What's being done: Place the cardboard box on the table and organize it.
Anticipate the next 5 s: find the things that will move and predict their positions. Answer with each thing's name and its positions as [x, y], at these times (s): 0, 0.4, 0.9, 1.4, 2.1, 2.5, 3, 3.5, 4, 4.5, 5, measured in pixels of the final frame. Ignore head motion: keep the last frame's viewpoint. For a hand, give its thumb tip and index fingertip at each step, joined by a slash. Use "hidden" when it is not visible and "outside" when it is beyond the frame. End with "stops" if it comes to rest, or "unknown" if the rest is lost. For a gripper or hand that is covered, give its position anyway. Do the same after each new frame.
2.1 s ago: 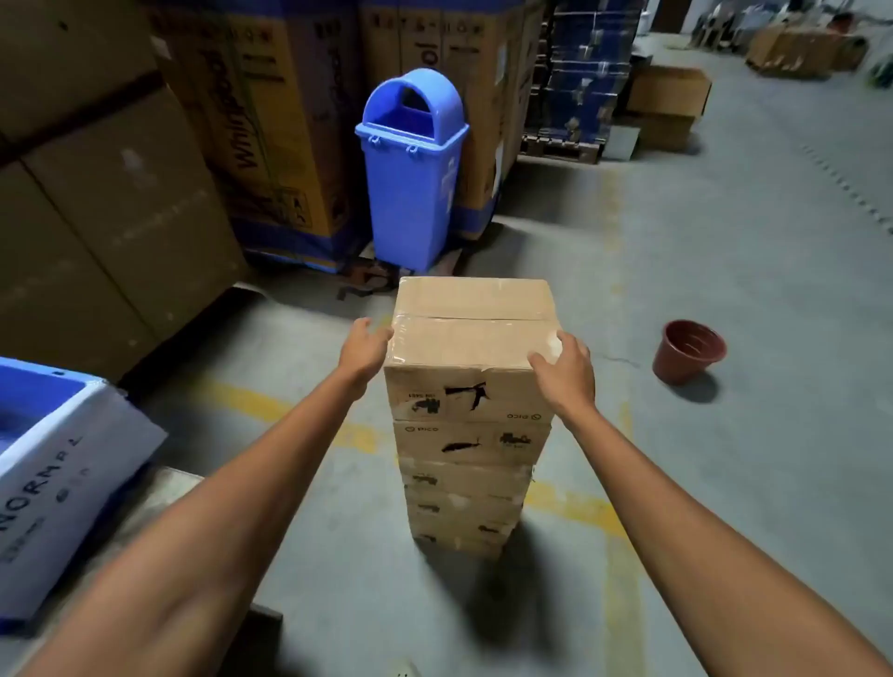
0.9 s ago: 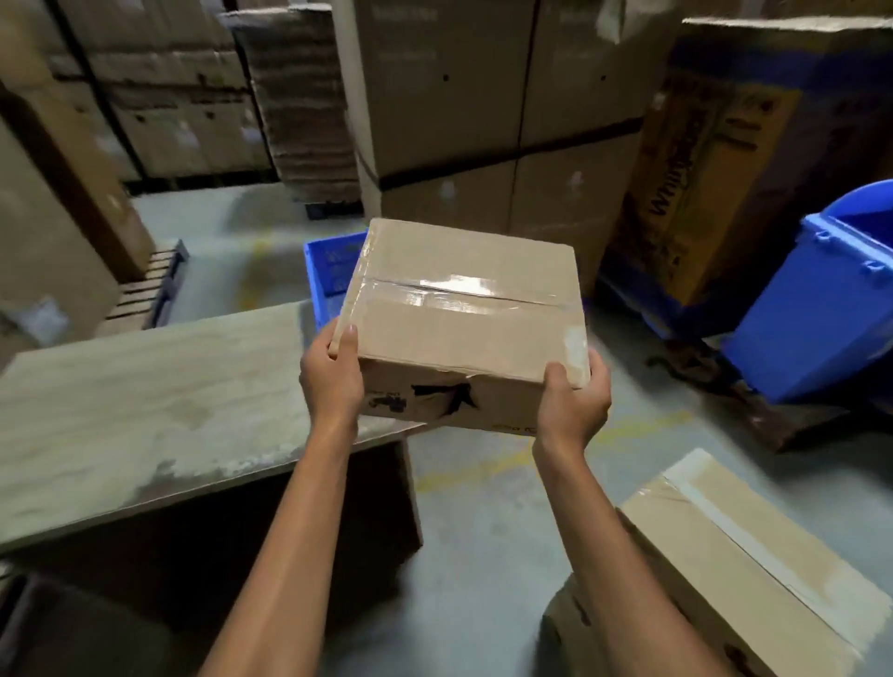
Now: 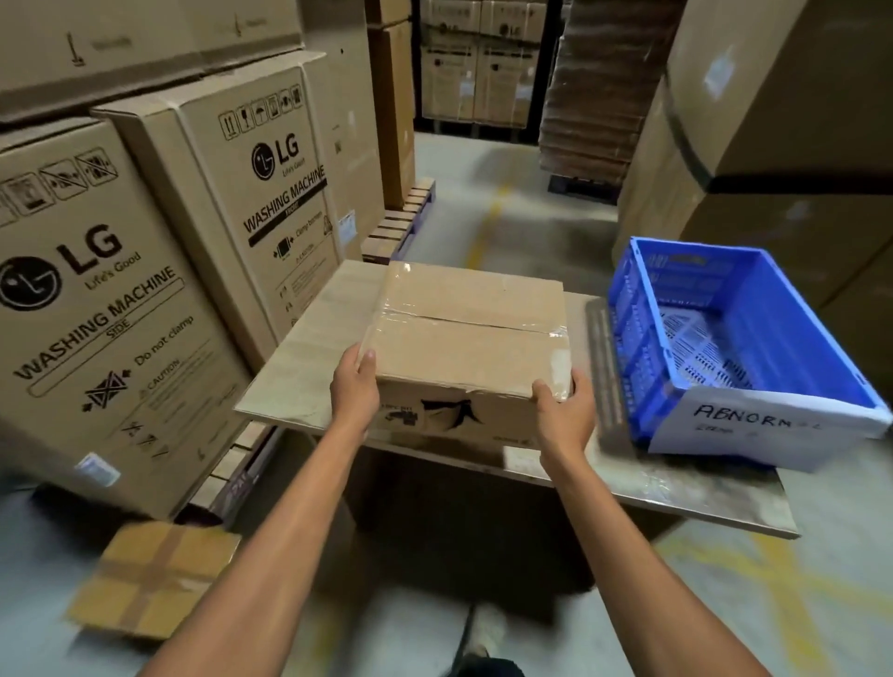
torn cardboard box: [467, 349] [463, 334] [442, 306] [440, 296] [440, 296] [440, 296] [440, 296] [440, 296] [432, 271] [422, 258] [420, 251]
left hand: [369, 348]/[371, 341] [399, 336]/[396, 334] [384, 311]/[371, 302] [416, 332]/[424, 324] [422, 301]/[423, 286] [420, 302]/[422, 287] [433, 291]/[430, 265] [412, 272]/[389, 257] [389, 228]/[385, 238] [375, 254]/[367, 250] [409, 291]/[407, 264]
right hand: [539, 381]/[566, 366] [520, 354]/[542, 336] [475, 326]/[503, 320] [439, 328]/[442, 324] [429, 306]/[441, 299] [426, 304]/[443, 292] [427, 297]/[451, 276] [469, 281]/[493, 279] [484, 247]/[520, 244] [475, 271]/[502, 278] [432, 287]/[443, 267]

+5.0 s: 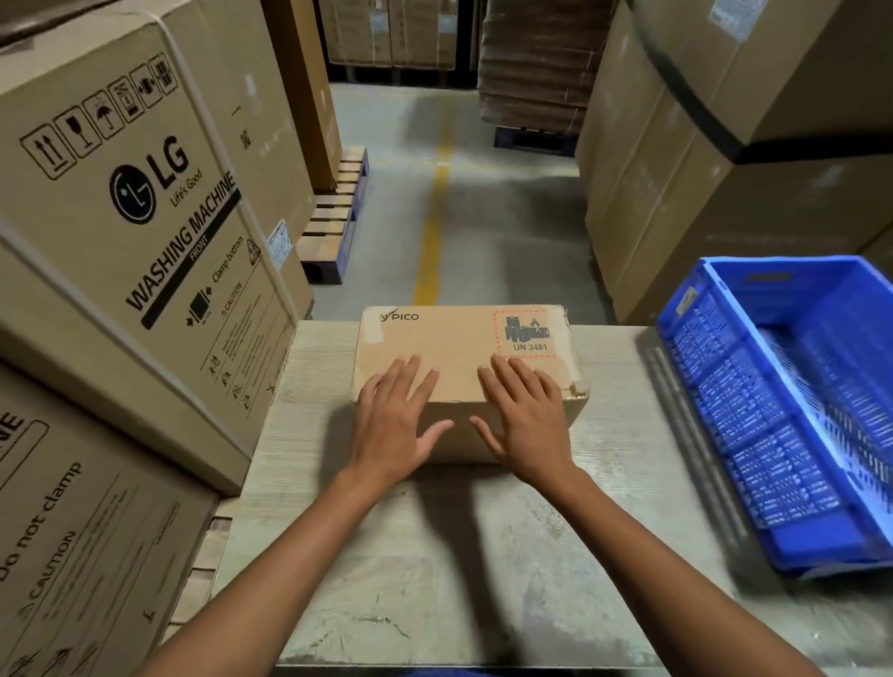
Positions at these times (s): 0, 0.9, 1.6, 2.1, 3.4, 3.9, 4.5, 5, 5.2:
torn cardboard box: [466, 380] [466, 380] [466, 380] [466, 380] [477, 415] [463, 427] stops
left hand: [443, 423]/[429, 375] [450, 364]/[436, 322] [447, 340]/[410, 293] [409, 324]/[377, 303] [408, 436]/[393, 425] [443, 424]/[427, 377] [435, 435]/[414, 407] [440, 413]/[431, 378] [442, 412]/[432, 378]
right hand: [478, 411]/[488, 373] [472, 368]/[482, 345] [469, 344]/[484, 317] [506, 331]/[534, 305] [527, 438]/[546, 439] [461, 432]/[484, 397] [449, 453]/[478, 409] [443, 418]/[456, 383] [445, 422]/[456, 381]

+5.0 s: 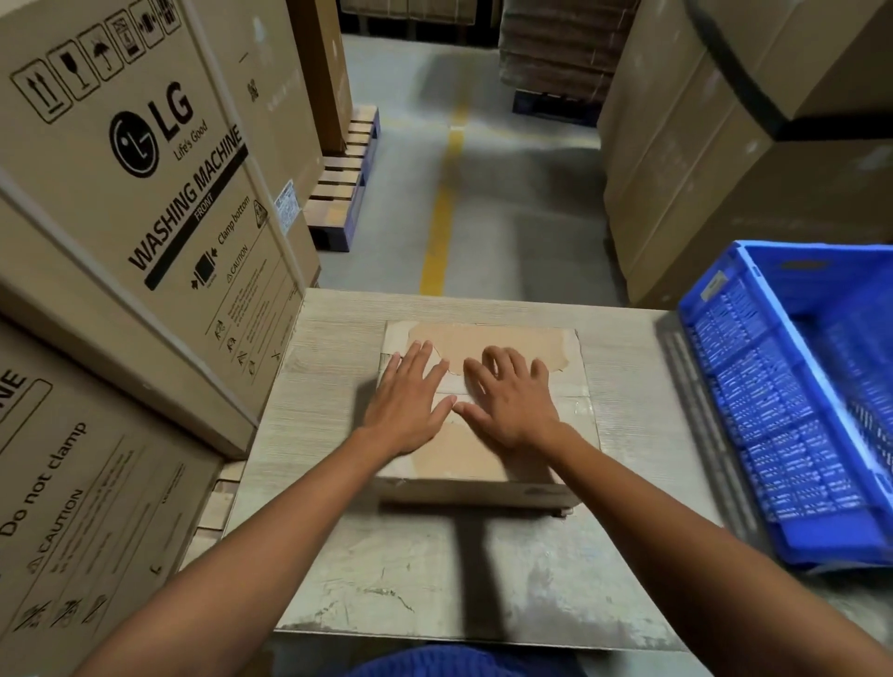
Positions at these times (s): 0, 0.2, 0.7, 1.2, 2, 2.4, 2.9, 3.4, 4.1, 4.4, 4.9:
torn cardboard box: [481, 412] [481, 412] [481, 412] [481, 412] [490, 400] [494, 391] [489, 367] stops
left hand: [453, 391]/[445, 355] [455, 391]/[445, 355] [500, 388]/[490, 345] [455, 382]/[426, 349] [413, 310]/[369, 290] [399, 309]/[376, 319] [392, 364]/[393, 364] [470, 356]/[464, 354] [456, 324]/[418, 279] [458, 316]/[432, 287] [450, 317]/[447, 280]
right hand: [457, 397]/[471, 361] [458, 401]/[470, 359] [508, 385]/[526, 352] [506, 401]/[525, 364] [562, 329]/[599, 309] [596, 325]/[607, 335] [580, 361]/[589, 364] [477, 359]/[484, 375] [480, 337]/[493, 339] [483, 326]/[490, 322] [461, 322]/[456, 294]

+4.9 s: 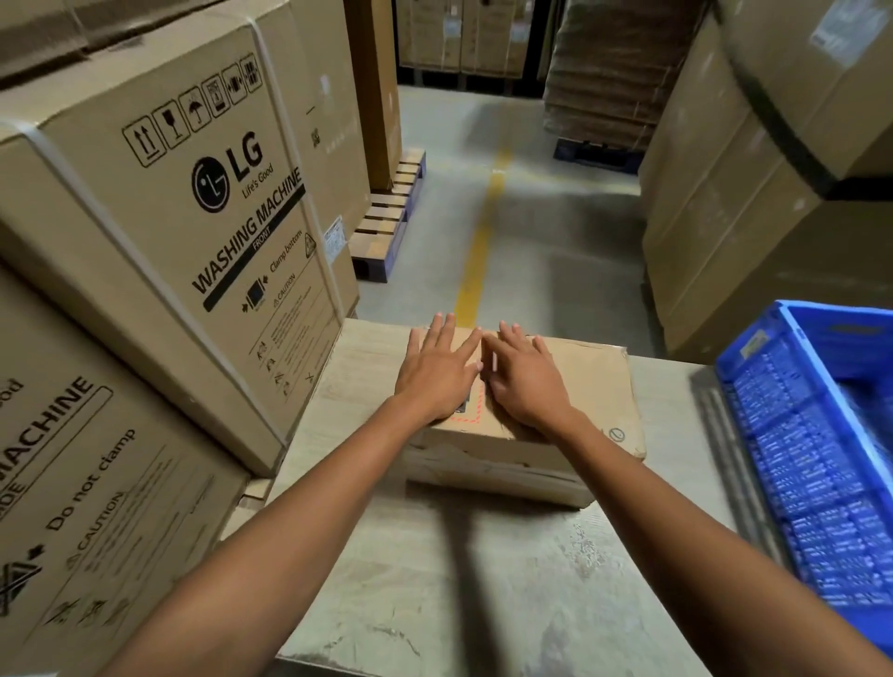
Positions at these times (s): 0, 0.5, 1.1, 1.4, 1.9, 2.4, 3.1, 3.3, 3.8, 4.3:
torn cardboard box: [519, 415] [519, 415] [519, 415] [527, 418] [518, 381] [477, 434] [528, 412] stops
left hand: [479, 359]/[479, 322] [474, 357]/[476, 339] [471, 352]/[451, 325] [472, 353]/[439, 324] [428, 374]/[391, 362] [452, 334]/[458, 323] [520, 415]/[518, 404] [515, 414]/[509, 403] [532, 369]/[529, 328] [524, 326]/[518, 327]
right hand: [489, 365]/[487, 337] [529, 377]/[545, 338] [569, 399]/[622, 371] [606, 396]/[637, 393] [558, 316]/[588, 289] [544, 342]/[535, 333] [555, 417]/[552, 398] [547, 420]/[549, 393] [538, 377]/[545, 359] [534, 350]/[545, 339]

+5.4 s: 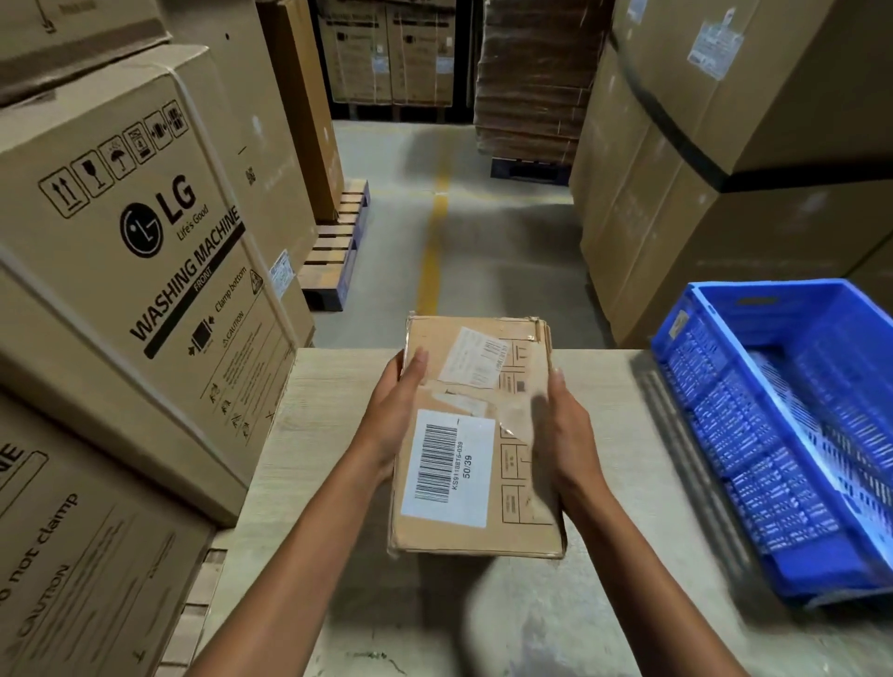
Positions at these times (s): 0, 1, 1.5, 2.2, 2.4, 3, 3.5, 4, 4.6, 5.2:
torn cardboard box: [477, 436] [491, 456] [479, 421] [469, 406] [469, 406] [469, 406] [469, 406] [469, 406] [471, 378] [525, 396]
left hand: [428, 350]/[437, 350] [408, 381]/[439, 409] [397, 338]/[438, 353] [427, 385]/[426, 365] [454, 408]/[456, 390] [464, 362]/[464, 338] [463, 346]/[458, 313] [466, 323]/[452, 287] [422, 314]/[412, 303] [468, 328]/[454, 344]
right hand: [551, 368]/[511, 383] [564, 380]/[527, 407] [578, 337]/[533, 372] [483, 393]/[489, 378] [477, 402]/[483, 398] [472, 375]/[477, 364] [470, 357]/[476, 330] [462, 368]/[476, 353] [497, 361]/[513, 347] [598, 388]/[627, 363]

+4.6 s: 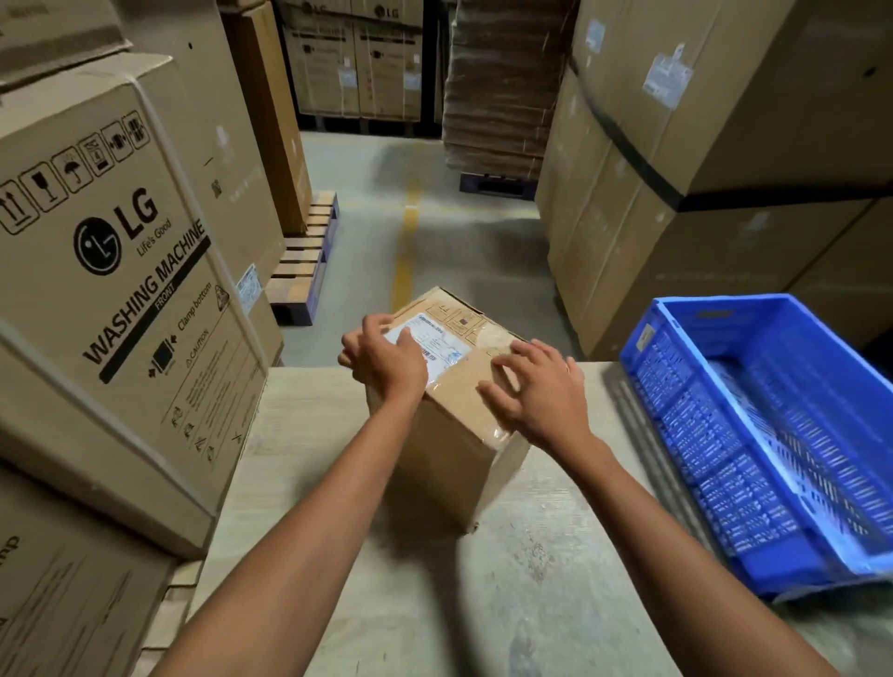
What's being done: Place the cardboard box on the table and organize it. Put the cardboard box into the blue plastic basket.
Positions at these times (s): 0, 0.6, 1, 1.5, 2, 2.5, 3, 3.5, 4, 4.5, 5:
torn cardboard box: [453, 398] [507, 414] [657, 383] [890, 228] [829, 283] [738, 330] [712, 342] [712, 342] [712, 342] [712, 342] hidden
left hand: [403, 334]/[393, 324] [451, 349]/[437, 364] [610, 345]/[581, 331] [878, 211]/[803, 202] [826, 262]/[773, 226] [778, 308]/[760, 283] [797, 309]/[770, 282] [870, 323]/[857, 273] outside outside outside
right hand: [481, 381]/[494, 366] [578, 406]/[604, 380] [806, 382]/[798, 337] outside outside outside/[886, 299] [833, 308]/[835, 274] outside outside outside outside

